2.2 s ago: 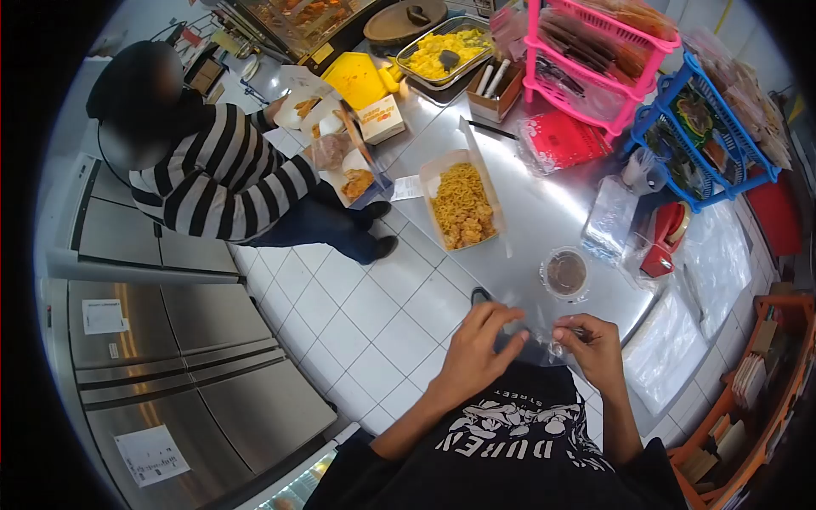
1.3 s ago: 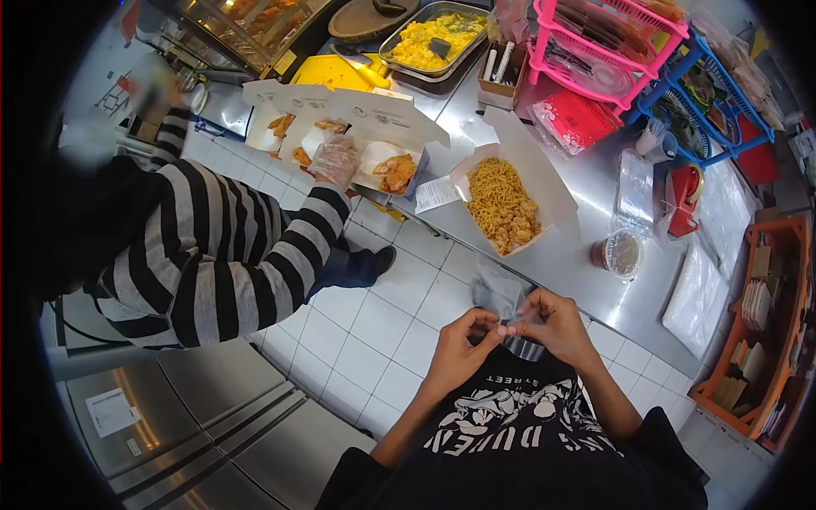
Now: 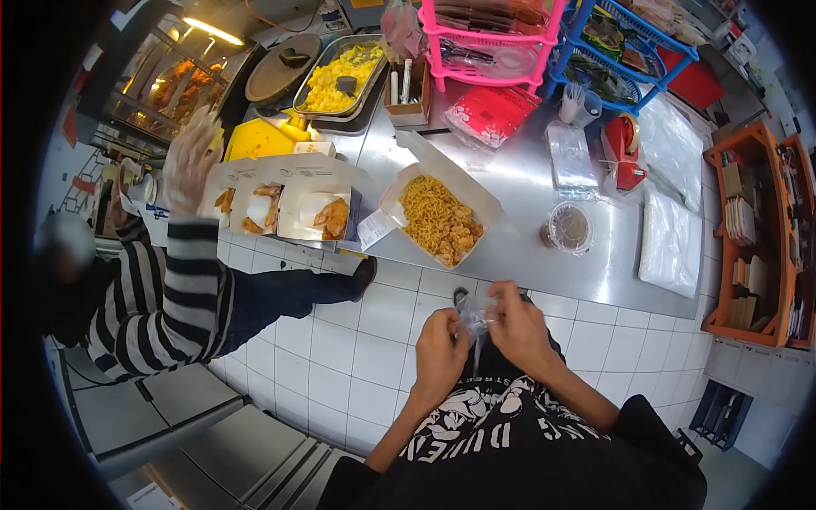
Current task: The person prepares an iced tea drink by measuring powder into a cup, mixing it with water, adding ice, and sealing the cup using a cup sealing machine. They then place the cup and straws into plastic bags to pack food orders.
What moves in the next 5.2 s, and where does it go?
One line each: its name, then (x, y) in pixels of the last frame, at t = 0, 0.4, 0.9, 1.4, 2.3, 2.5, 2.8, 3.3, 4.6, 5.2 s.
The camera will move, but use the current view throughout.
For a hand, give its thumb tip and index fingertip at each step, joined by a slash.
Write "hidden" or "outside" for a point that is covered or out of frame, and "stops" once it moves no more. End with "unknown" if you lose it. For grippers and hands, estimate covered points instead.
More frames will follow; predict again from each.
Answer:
sealed cup of iced tea: (566, 229) (566, 229) (566, 229) (566, 229) (588, 296) (574, 304) (589, 293) (611, 269) (571, 255) (572, 254)
small clear plastic bag: (476, 320) (484, 330) (489, 319) (499, 318) (528, 302) (557, 285) (586, 278) (621, 252) (592, 239) (593, 240)
left hand: (464, 330)/(458, 320) (463, 337)/(460, 328) (465, 328)/(459, 324) (467, 325)/(488, 300) (518, 294)/(511, 297) (529, 282)/(530, 286) (566, 288)/(567, 288) (651, 276)/(652, 273) (597, 269)/(589, 227) (598, 273)/(588, 222)
right hand: (491, 315)/(496, 295) (508, 317)/(514, 292) (514, 312)/(525, 282) (527, 314)/(528, 282) (618, 315)/(624, 259) (601, 323)/(611, 276) (596, 314)/(634, 269) (608, 312)/(637, 261) (601, 262)/(596, 253) (597, 258)/(592, 256)

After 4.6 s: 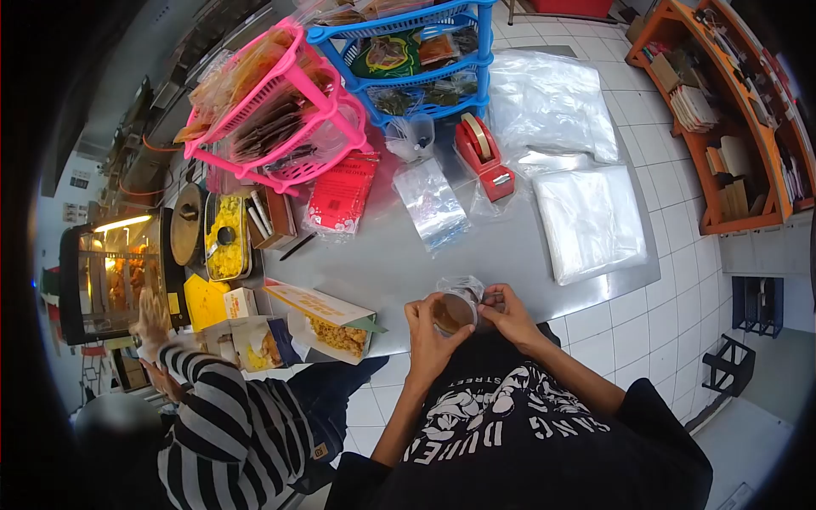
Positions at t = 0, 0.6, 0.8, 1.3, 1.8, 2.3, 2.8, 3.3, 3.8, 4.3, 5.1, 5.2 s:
sealed cup of iced tea: (454, 310) (453, 311) (454, 312) (470, 325) (470, 322) (475, 314) (493, 327) (489, 331) (494, 335) (523, 334) (553, 315) (553, 311)
small clear plastic bag: (460, 295) (460, 296) (463, 298) (471, 322) (469, 317) (465, 304) (487, 322) (489, 321) (491, 322) (521, 318) (550, 299) (550, 296)
left hand: (470, 328)/(441, 295) (472, 332)/(438, 290) (473, 328)/(437, 287) (441, 324)/(420, 303) (439, 322)/(439, 322) (446, 320)/(449, 319) (451, 322)/(457, 326) (481, 326)/(472, 308) (486, 329)/(480, 312) (507, 327)/(496, 325) (535, 311)/(528, 315) (534, 311)/(528, 315)
right hand: (484, 308)/(481, 295) (473, 311)/(477, 303) (483, 310)/(485, 302) (502, 303)/(500, 309) (492, 322)/(517, 330) (502, 326)/(521, 337) (524, 322)/(529, 323) (511, 320)/(511, 315) (515, 314)/(515, 312) (544, 312)/(539, 312) (567, 300)/(572, 288) (567, 298)/(572, 286)

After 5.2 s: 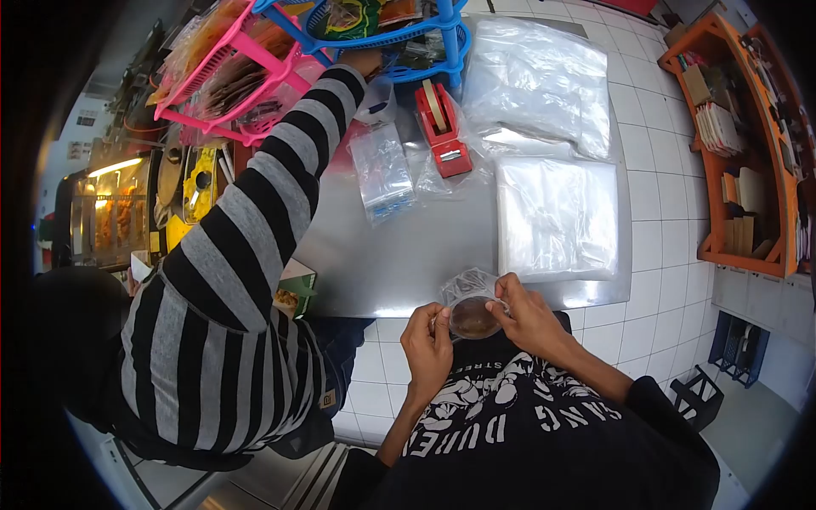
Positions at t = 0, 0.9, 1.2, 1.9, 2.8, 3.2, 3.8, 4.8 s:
sealed cup of iced tea: (473, 314) (486, 292) (488, 290) (499, 305) (498, 317) (497, 274) (495, 282) (484, 275)
small clear plastic bag: (471, 297) (491, 284) (496, 282) (499, 296) (487, 308) (489, 268) (483, 280) (479, 281)
left hand: (447, 309)/(442, 311) (501, 310)/(473, 265) (496, 299)/(469, 262) (486, 295)/(471, 289) (477, 324)/(473, 320) (515, 330)/(515, 322) (454, 309)/(460, 302) (457, 304)/(462, 301)
right hand: (490, 304)/(500, 291) (510, 288)/(517, 294) (520, 280)/(522, 291) (531, 301)/(533, 286) (511, 323)/(507, 279) (512, 308)/(513, 255) (501, 302)/(510, 257) (495, 303)/(507, 263)

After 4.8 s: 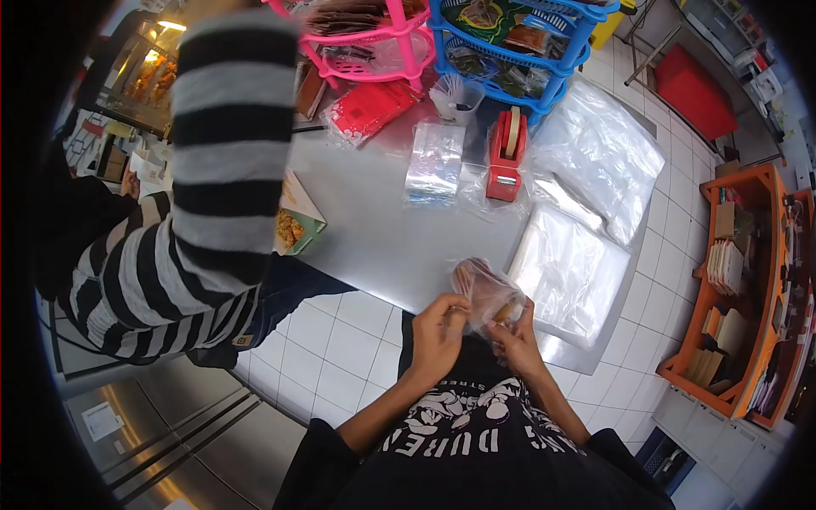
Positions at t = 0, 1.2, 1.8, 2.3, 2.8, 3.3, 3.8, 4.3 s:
sealed cup of iced tea: (488, 296) (481, 317) (501, 323) (496, 327) (499, 319) (473, 322) (463, 324) (485, 332)
small clear plastic bag: (486, 298) (477, 318) (498, 327) (492, 331) (495, 321) (474, 318) (458, 325) (486, 326)
left hand: (464, 309)/(468, 308) (486, 342)/(485, 332) (467, 303)/(462, 295) (453, 302)/(448, 304) (484, 342)/(475, 325) (464, 338)/(450, 305) (420, 330)/(425, 325) (489, 378)/(496, 349)
right hand: (488, 325)/(511, 295) (477, 332)/(502, 295) (499, 340)/(529, 293) (504, 345)/(532, 302) (498, 326)/(534, 298) (500, 317)/(500, 303) (506, 319)/(507, 286) (516, 319)/(512, 305)

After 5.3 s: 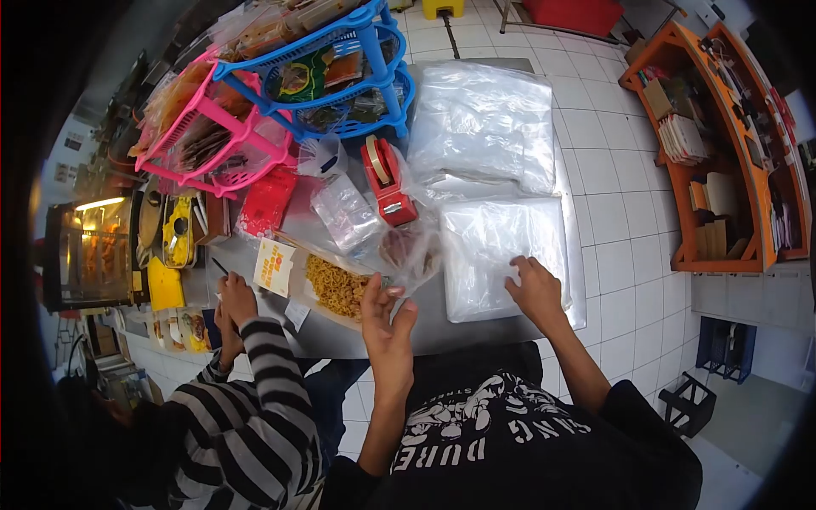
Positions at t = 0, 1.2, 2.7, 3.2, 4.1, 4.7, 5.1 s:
sealed cup of iced tea: (408, 252) (405, 284) stops
small clear plastic bag: (408, 258) (401, 295) stops
large clear carrier bag: (502, 258) (505, 252) (486, 308) (419, 358) (350, 409) (283, 381) (269, 367)
left hand: (411, 304)/(385, 276) (447, 335)/(432, 312) (458, 356)/(467, 335) (399, 426)/(413, 410) (336, 436)/(309, 434) (261, 405)/(255, 389) (252, 368)/(254, 354)
right hand: (512, 277)/(517, 269) (507, 244)/(509, 244) (546, 265)/(545, 243) (460, 320)/(443, 256) (341, 411)/(331, 383) (219, 188)/(217, 180) (227, 170)/(224, 162)

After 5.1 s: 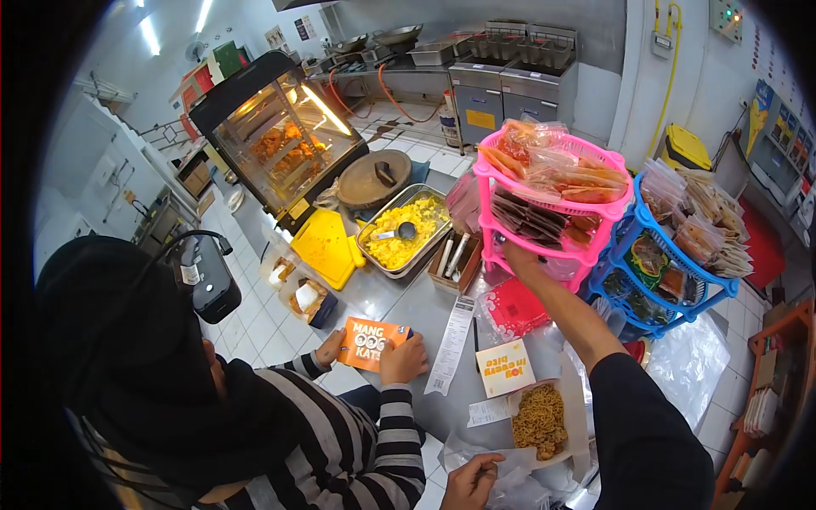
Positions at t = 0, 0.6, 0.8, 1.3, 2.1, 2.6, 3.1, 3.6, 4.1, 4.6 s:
large clear carrier bag: (500, 474) (534, 418) (545, 421) (576, 470) (618, 501) (582, 506) (605, 502) hidden hidden hidden
bundle of wrapped black cutlery: hidden (534, 292) (548, 327) (608, 382) (658, 395) (524, 281) (539, 294) hidden hidden hidden
left hand: (492, 471)/(496, 457) (544, 358)/(521, 343) (540, 354)/(535, 342) (601, 419)/(594, 372) (649, 444)/(637, 406) outside outside unknown
right hand: (509, 245)/(509, 233) (569, 302)/(572, 286) (587, 353)/(589, 336) (655, 360)/(641, 366) (648, 457)/(670, 407) (548, 287)/(542, 275) (555, 317)/(567, 292) unknown

